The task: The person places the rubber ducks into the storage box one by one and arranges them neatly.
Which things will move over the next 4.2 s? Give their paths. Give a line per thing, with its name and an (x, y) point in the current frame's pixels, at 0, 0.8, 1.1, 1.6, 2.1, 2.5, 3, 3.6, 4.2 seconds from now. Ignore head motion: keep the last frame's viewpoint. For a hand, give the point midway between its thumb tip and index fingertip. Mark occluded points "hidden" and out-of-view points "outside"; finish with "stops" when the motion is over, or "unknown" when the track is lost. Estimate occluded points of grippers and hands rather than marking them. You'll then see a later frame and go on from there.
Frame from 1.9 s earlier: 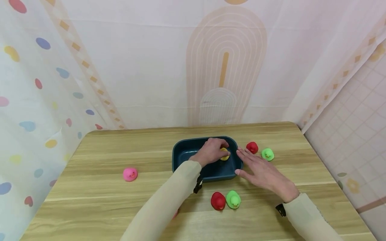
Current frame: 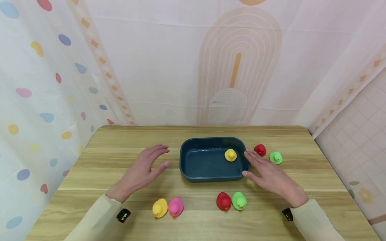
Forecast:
pink rubber duck: hidden (139, 168) (139, 168) (139, 169) (141, 169) (147, 165) (164, 160) (177, 155) (193, 152)
left hand: (161, 157) (139, 162) (135, 163) (134, 167) (133, 166) (140, 163) (155, 159) (168, 156) (184, 153)

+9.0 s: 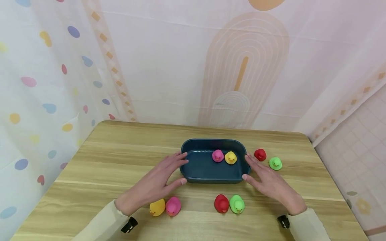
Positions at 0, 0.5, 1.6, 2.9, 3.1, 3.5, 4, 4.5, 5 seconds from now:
yellow rubber duck: (157, 207) (157, 207) (157, 207) (157, 203) (161, 197) (172, 184) (183, 171) (195, 161) (202, 155)
left hand: (179, 170) (168, 180) (153, 204) (151, 205) (154, 199) (163, 185) (175, 172) (185, 162) (192, 155)

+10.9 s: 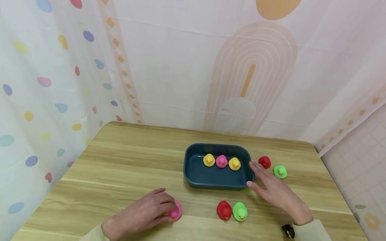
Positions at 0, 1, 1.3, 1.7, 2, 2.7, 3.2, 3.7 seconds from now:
pink rubber duck: (175, 211) (179, 202) (182, 197) (189, 188) (193, 180) (196, 163) (196, 159) (196, 157)
left hand: (168, 214) (171, 203) (173, 198) (180, 190) (184, 182) (189, 164) (188, 159) (188, 157)

